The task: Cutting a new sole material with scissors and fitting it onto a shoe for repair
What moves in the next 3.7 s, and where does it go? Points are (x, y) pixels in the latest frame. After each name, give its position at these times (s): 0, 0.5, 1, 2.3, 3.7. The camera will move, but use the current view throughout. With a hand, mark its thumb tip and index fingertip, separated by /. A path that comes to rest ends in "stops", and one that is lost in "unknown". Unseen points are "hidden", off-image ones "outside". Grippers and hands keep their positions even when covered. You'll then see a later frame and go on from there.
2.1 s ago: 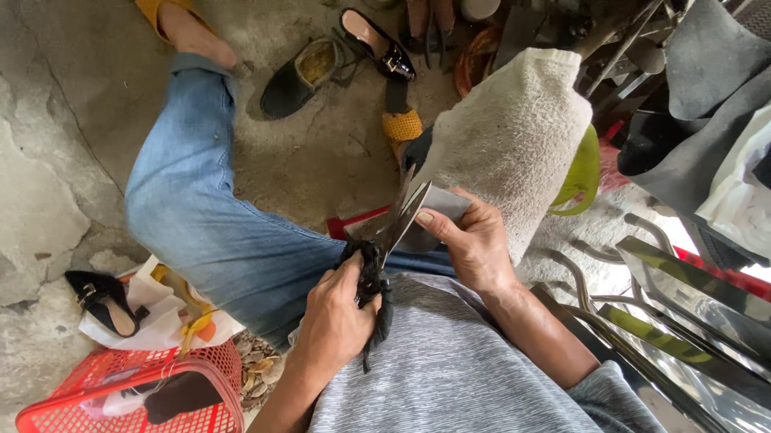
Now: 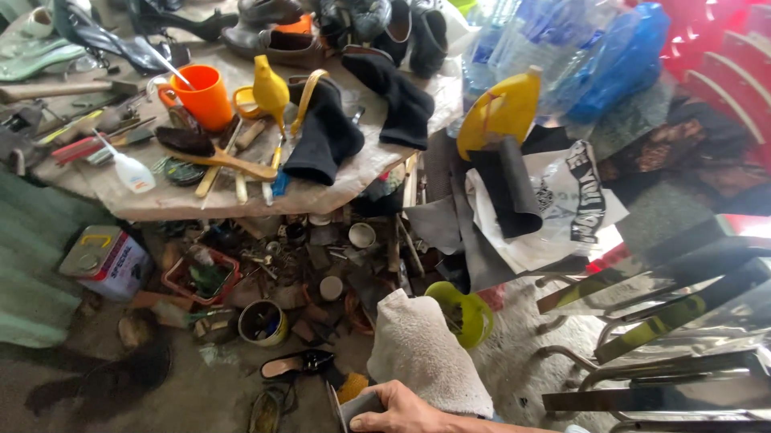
grey rubber sole piece: (360, 409) (361, 412) (374, 404) (406, 342) (334, 383)
dark grey loafer: (269, 409) (269, 409) (269, 409) (269, 409) outside
right hand: (352, 422)/(347, 419) (357, 424)/(351, 419) (369, 393)/(363, 390) (406, 327)/(407, 327) (336, 370)/(332, 367)

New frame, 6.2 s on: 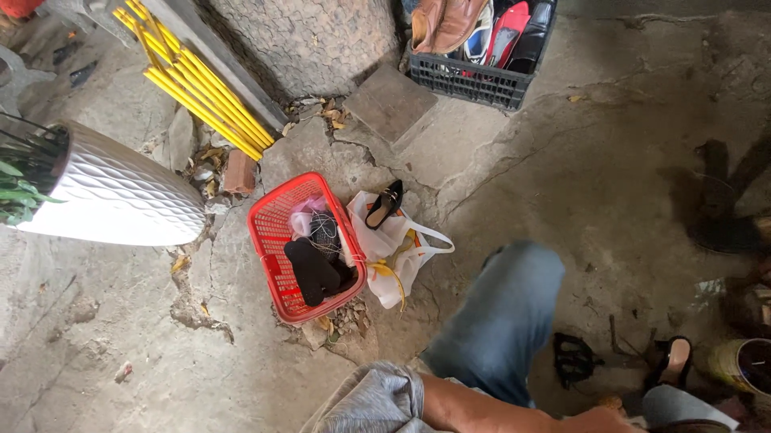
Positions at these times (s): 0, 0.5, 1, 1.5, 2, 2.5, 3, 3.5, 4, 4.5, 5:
grey rubber sole piece: hidden hidden outside outside outside outside outside outside outside outside (721, 429)
dark grey loafer: hidden (681, 414) (670, 431) outside outside outside outside outside outside outside outside

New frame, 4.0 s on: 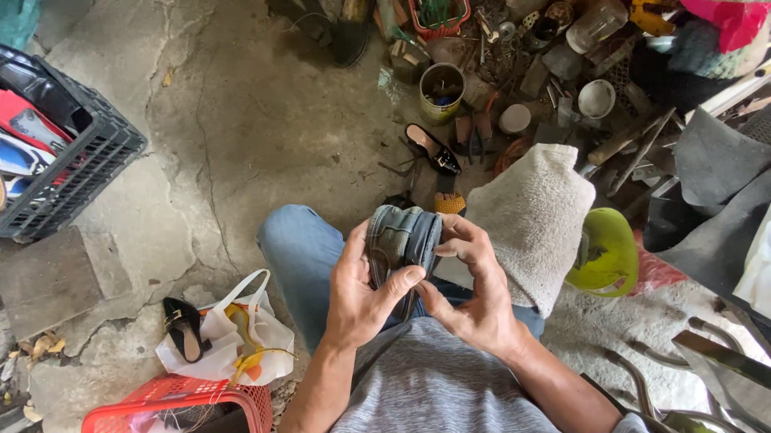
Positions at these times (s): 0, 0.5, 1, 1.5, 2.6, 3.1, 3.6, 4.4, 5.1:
grey rubber sole piece: (431, 247) (419, 244) (391, 230) (412, 261) (401, 240) (412, 257) (383, 235) (337, 257) (364, 227)
dark grey loafer: (400, 253) (393, 253) (391, 273) (382, 249) (397, 283) (383, 258) (386, 273) (362, 268) (377, 268)
left hand: (416, 269)/(391, 218) (403, 258)/(380, 213) (372, 217)/(373, 206) (390, 282)/(371, 214) (379, 216)/(388, 200) (400, 280)/(385, 211) (382, 253)/(367, 197) (324, 266)/(317, 202) (356, 236)/(334, 196)
right hand: (422, 284)/(439, 253) (415, 281)/(421, 247) (403, 250)/(388, 219) (422, 280)/(412, 274) (405, 261)/(404, 226) (408, 284)/(413, 266) (409, 272)/(416, 238) (399, 296)/(393, 275) (408, 273)/(414, 237)

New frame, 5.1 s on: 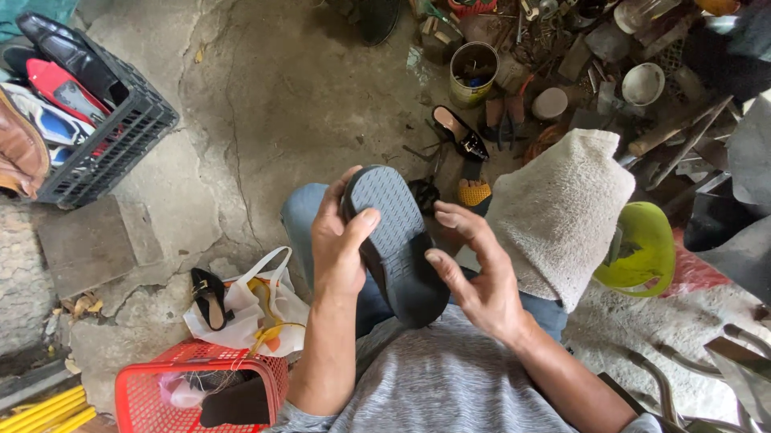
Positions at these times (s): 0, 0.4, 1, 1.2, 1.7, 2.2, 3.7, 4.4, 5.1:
grey rubber sole piece: (385, 207) (408, 215) (434, 227) (434, 229) (437, 235) (443, 248) (406, 209) (424, 224) (420, 222)
dark grey loafer: (396, 249) (393, 233) (405, 230) (405, 229) (410, 231) (411, 236) (381, 220) (407, 268) (406, 281)
left hand: (377, 215)/(357, 174) (411, 237)/(364, 184) (413, 258)/(373, 201) (407, 257)/(372, 201) (406, 262)/(382, 208) (412, 280)/(367, 207) (407, 244)/(335, 181) (417, 262)/(390, 180) (394, 239)/(389, 173)
right hand: (429, 254)/(436, 218) (412, 271)/(427, 215) (424, 273)/(450, 222) (424, 272)/(453, 222) (427, 281)/(455, 231) (433, 286)/(463, 241) (439, 253)/(444, 209) (433, 243)/(437, 206) (423, 252)/(424, 195)

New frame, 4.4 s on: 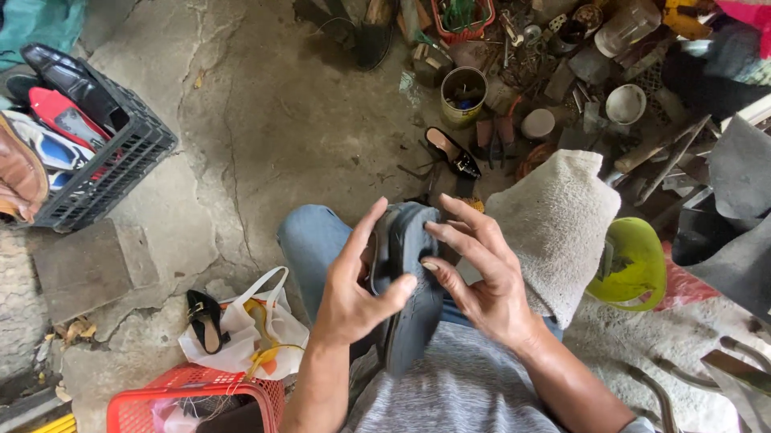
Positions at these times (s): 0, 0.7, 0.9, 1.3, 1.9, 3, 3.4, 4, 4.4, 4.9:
grey rubber sole piece: (418, 243) (414, 241) (413, 250) (412, 244) (416, 256) (429, 250) (439, 236) (447, 243) (453, 247) (457, 247)
dark grey loafer: (402, 286) (402, 299) (399, 299) (401, 306) (400, 304) (400, 253) (411, 247) (417, 251) (423, 255) (426, 255)
left hand: (412, 281)/(384, 201) (389, 258)/(384, 194) (385, 274)/(383, 210) (391, 261)/(385, 206) (392, 281)/(385, 218) (410, 289)/(385, 233) (429, 273)/(398, 232) (430, 280)/(398, 234) (434, 284)/(405, 235) (437, 284)/(405, 235)
right hand: (427, 262)/(429, 226) (417, 270)/(418, 215) (419, 289)/(422, 231) (417, 275)/(418, 219) (425, 293)/(426, 236) (438, 280)/(439, 248) (450, 274)/(449, 240) (456, 285)/(453, 239) (457, 288)/(463, 240) (458, 286)/(466, 241)

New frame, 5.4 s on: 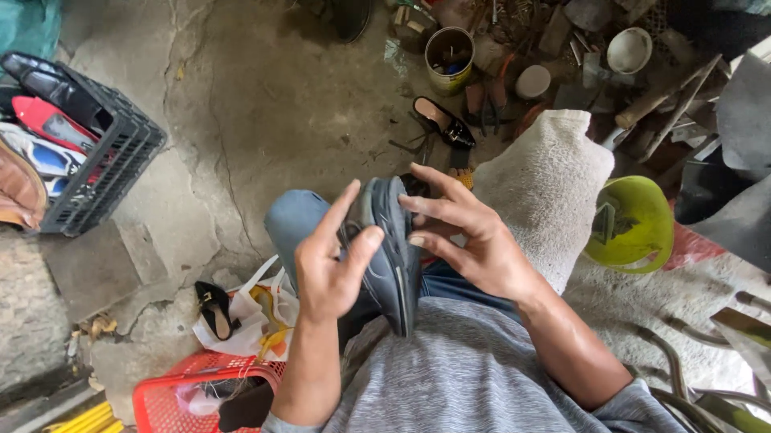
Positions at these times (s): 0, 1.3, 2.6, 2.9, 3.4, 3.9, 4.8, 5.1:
grey rubber sole piece: (401, 216) (362, 216) (437, 214) (434, 214) (424, 227) (413, 243) (420, 253) (423, 248)
dark grey loafer: (385, 256) (379, 233) (448, 264) (439, 278) (434, 243) (402, 282) (407, 287) (412, 283)
left hand: (373, 235)/(353, 187) (428, 288)/(362, 212) (384, 264)/(392, 231) (394, 271)/(404, 239) (409, 256)/(395, 216) (363, 275)/(367, 239) (364, 280)/(371, 242) (362, 277)/(377, 241)
right hand: (417, 240)/(402, 202) (385, 270)/(396, 196) (460, 246)/(460, 231) (452, 243)/(445, 225) (442, 251)/(463, 206) (460, 293)/(435, 228) (471, 292)/(444, 248) (471, 285)/(446, 244)

